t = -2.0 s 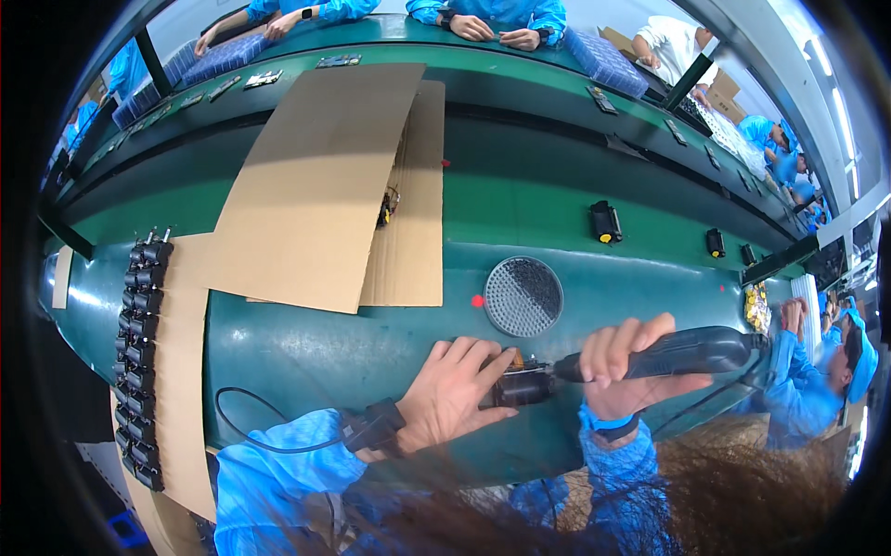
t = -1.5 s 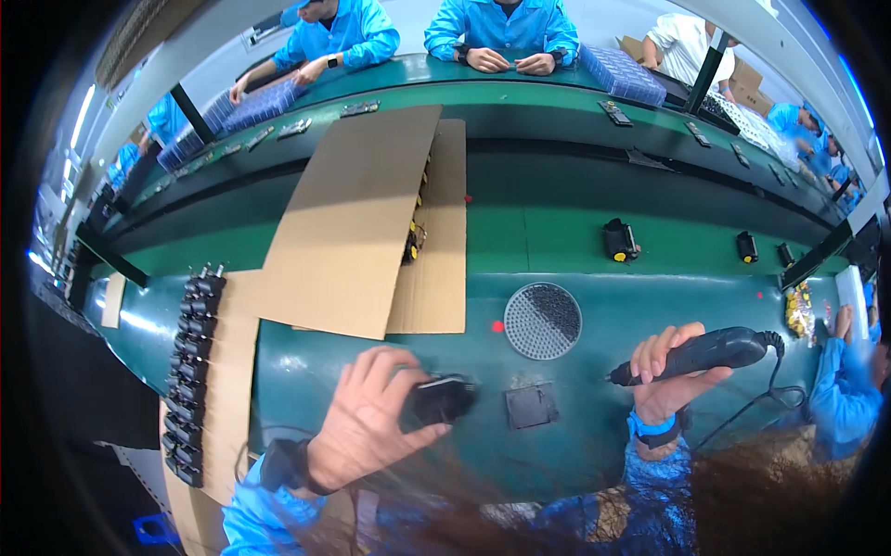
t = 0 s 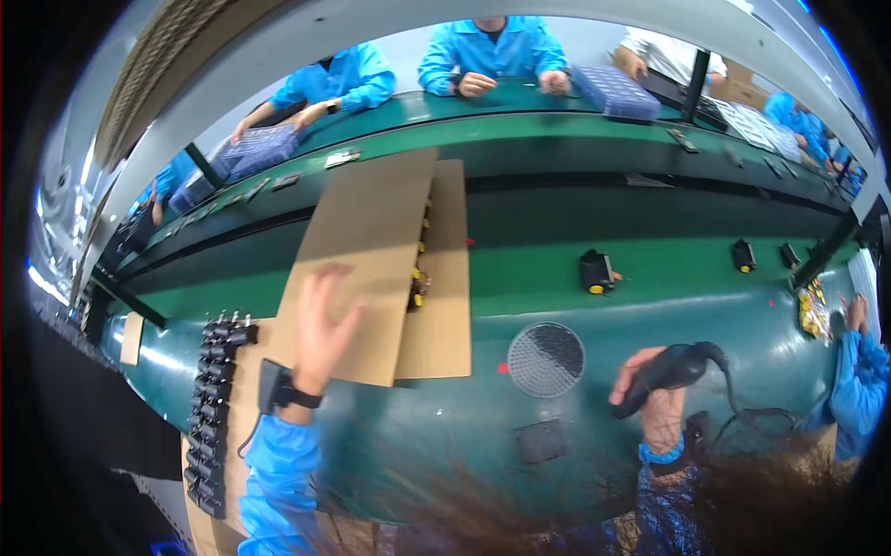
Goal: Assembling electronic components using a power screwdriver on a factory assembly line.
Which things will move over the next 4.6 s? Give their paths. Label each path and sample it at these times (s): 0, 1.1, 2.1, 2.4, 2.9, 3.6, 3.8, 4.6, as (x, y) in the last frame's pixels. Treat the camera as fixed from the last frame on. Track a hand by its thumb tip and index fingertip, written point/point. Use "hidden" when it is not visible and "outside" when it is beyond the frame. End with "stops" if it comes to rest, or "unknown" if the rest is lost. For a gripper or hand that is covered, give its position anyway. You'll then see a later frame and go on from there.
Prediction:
black power screwdriver: (663, 375) (675, 367) (617, 348) (612, 348) (656, 380) (643, 428) (644, 432) (635, 430)
black component with yellow caps: (596, 271) (555, 438) (547, 443) (545, 441) stops
left hand: (361, 306)/(349, 273) (544, 467)/(551, 424) stops
right hand: (658, 396)/(633, 361) (671, 384)/(644, 357) (666, 376)/(586, 338) (659, 375)/(584, 339) (730, 412)/(639, 358) (693, 473)/(606, 418) (689, 476)/(605, 422) (667, 478)/(593, 424)

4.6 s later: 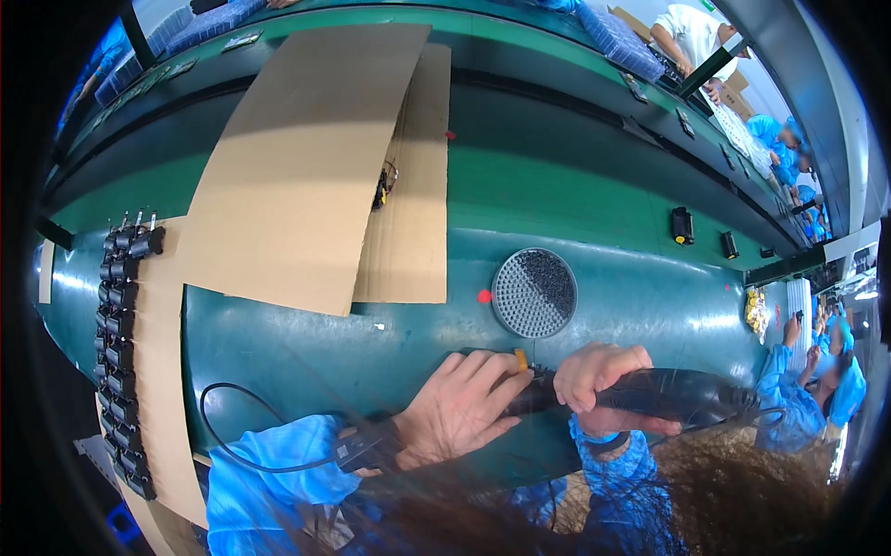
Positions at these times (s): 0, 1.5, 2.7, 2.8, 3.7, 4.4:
black power screwdriver: (651, 393) (633, 302) (636, 396) (636, 397) (692, 334) (680, 332)
black component with yellow caps: (528, 395) (521, 397) (507, 398) (507, 398) (541, 416) (227, 330)
left hand: (511, 423)/(527, 378) (514, 421)/(528, 372) (515, 421)/(518, 362) (515, 421)/(519, 362) (500, 425)/(512, 372) (245, 358)/(206, 298)
right hand: (680, 444)/(605, 382) (684, 342)/(600, 277) (674, 445)/(589, 380) (672, 445)/(587, 380) (731, 362)/(678, 317) (695, 354)/(653, 302)

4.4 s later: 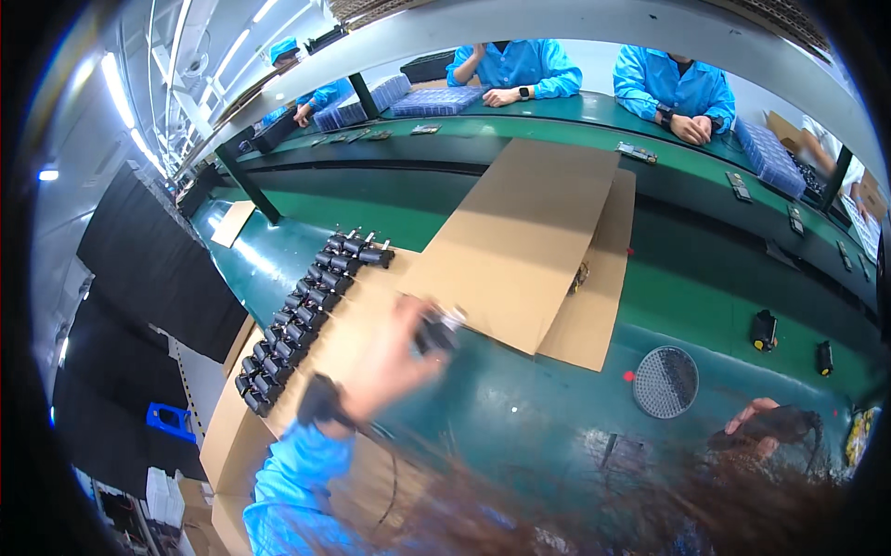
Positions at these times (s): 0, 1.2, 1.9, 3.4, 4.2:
black component with yellow caps: (437, 334) (372, 273) stops
black component with yellow caps: (763, 329) (763, 329) (763, 329) (763, 329) (712, 312)
left hand: (435, 360)/(425, 309) outside/(612, 536) outside (381, 251)/(375, 226) (668, 328)/(688, 295)
right hand: (774, 444)/(754, 401) (769, 454)/(753, 401) (769, 460)/(751, 406) (756, 451)/(747, 403) (768, 440)/(750, 398)

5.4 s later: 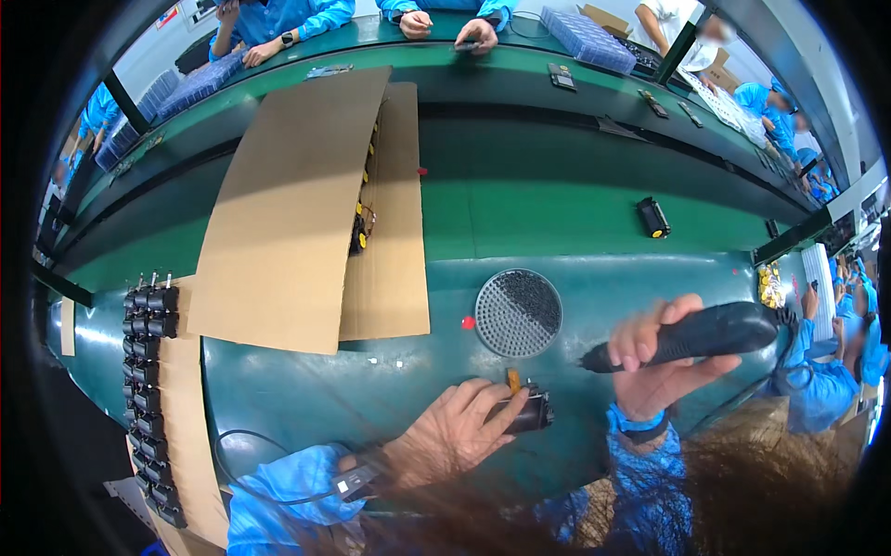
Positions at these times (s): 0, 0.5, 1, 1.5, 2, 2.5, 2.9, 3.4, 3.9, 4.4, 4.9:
black power screwdriver: (682, 338) (622, 315) (614, 325) (664, 390) (654, 394) (642, 411) (621, 309) (605, 308) (661, 370) (639, 404) (621, 400)
left hand: (506, 440)/(523, 395) (514, 439)/(525, 395) (515, 440)/(524, 394) (513, 436)/(524, 394) (514, 436)/(522, 395) (510, 434)/(522, 392) (512, 434)/(525, 392) (512, 433)/(525, 392) (514, 431)/(514, 378) stops
right hand: (744, 364)/(667, 314) (680, 350)/(579, 302) (658, 362)/(566, 312) (727, 427)/(637, 382) (692, 438)/(606, 380) (682, 456)/(599, 400) (681, 349)/(585, 293) (657, 342)/(569, 294) (727, 401)/(639, 356) (684, 448)/(590, 393) (659, 456)/(566, 398)

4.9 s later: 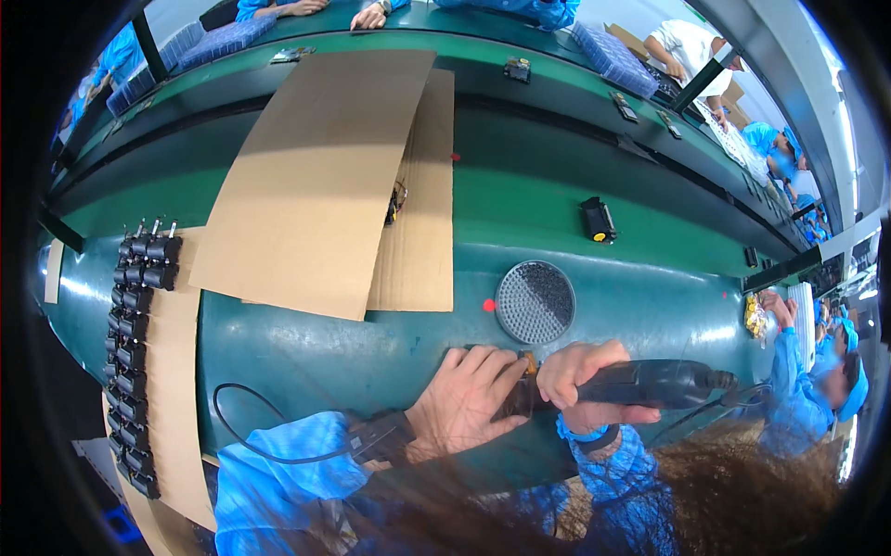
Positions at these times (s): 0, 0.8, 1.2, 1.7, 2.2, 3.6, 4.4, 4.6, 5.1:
black power screwdriver: (633, 384) (668, 340) (677, 340) (676, 336) (672, 340) (680, 336) (671, 326) (637, 303) (623, 302)
black component with yellow caps: (519, 396) (387, 388) (302, 369) (156, 318) (156, 306) stops
black component with yellow caps: (597, 220) (597, 220) (597, 220) (597, 220) (597, 220) (553, 385) (540, 385) stops
left hand: (520, 417)/(525, 361) (395, 427)/(401, 375) (314, 395)/(272, 325) (171, 323)/(146, 295) (383, 225)/(399, 152) (516, 406)/(538, 347) (511, 413)/(536, 371) stops
right hand: (663, 438)/(585, 379) (688, 362)/(649, 312) (694, 354)/(659, 317) (695, 352)/(655, 317) (691, 358)/(648, 317) (699, 354)/(655, 314) (714, 366)/(637, 306) (679, 338)/(593, 289) (665, 336)/(581, 290)

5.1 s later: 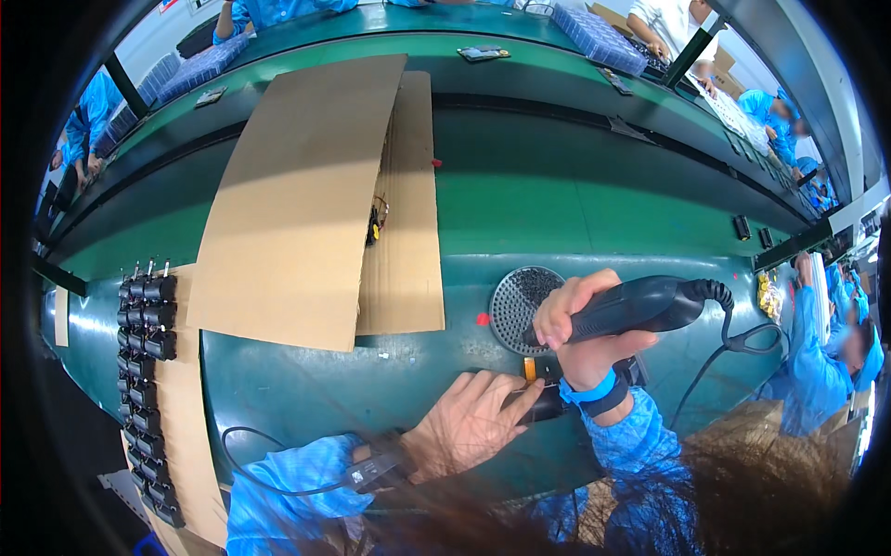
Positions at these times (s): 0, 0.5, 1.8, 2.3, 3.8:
black power screwdriver: (622, 310) (682, 384) (659, 379) (628, 321) (646, 404)
right hand: (669, 345)/(577, 298) (740, 422)/(665, 371) (710, 416)/(623, 367) (682, 368)/(584, 306) (685, 450)/(601, 391)

